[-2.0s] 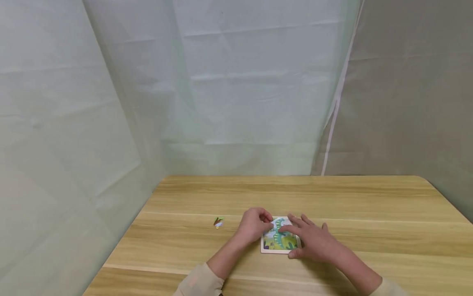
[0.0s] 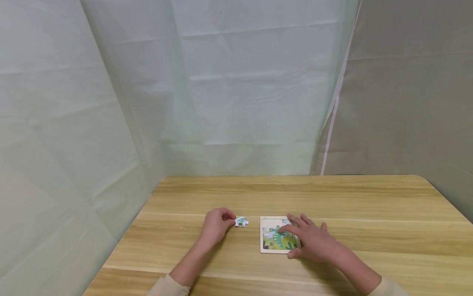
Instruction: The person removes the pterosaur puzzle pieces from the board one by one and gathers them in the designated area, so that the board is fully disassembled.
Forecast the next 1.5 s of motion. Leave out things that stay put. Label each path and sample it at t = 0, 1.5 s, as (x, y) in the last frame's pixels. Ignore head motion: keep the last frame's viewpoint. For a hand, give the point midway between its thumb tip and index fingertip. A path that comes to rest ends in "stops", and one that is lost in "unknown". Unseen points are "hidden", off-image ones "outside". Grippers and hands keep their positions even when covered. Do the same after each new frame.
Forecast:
left hand: (227, 222) (242, 218)

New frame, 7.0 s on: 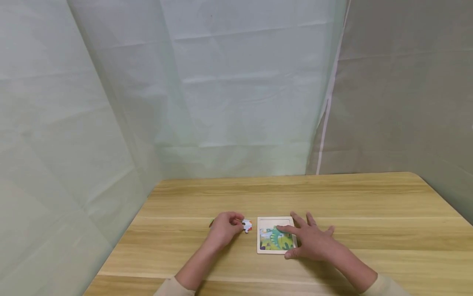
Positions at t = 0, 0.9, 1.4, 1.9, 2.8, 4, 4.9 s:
pale blue puzzle piece with teal and yellow patch: (265, 234) (265, 234) (265, 234) (265, 234) (265, 233) (245, 229) (217, 238)
left hand: (235, 225) (248, 232) (255, 236) (255, 236) (253, 231) (233, 227) (206, 234)

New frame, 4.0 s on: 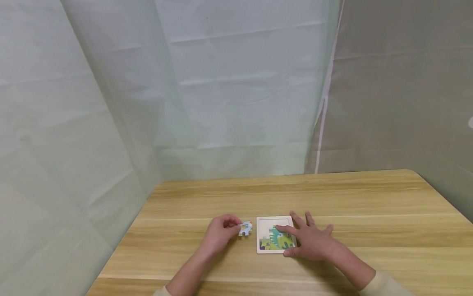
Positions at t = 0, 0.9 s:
pale blue puzzle piece with teal and yellow patch: (245, 229) (216, 239)
left hand: (233, 228) (206, 235)

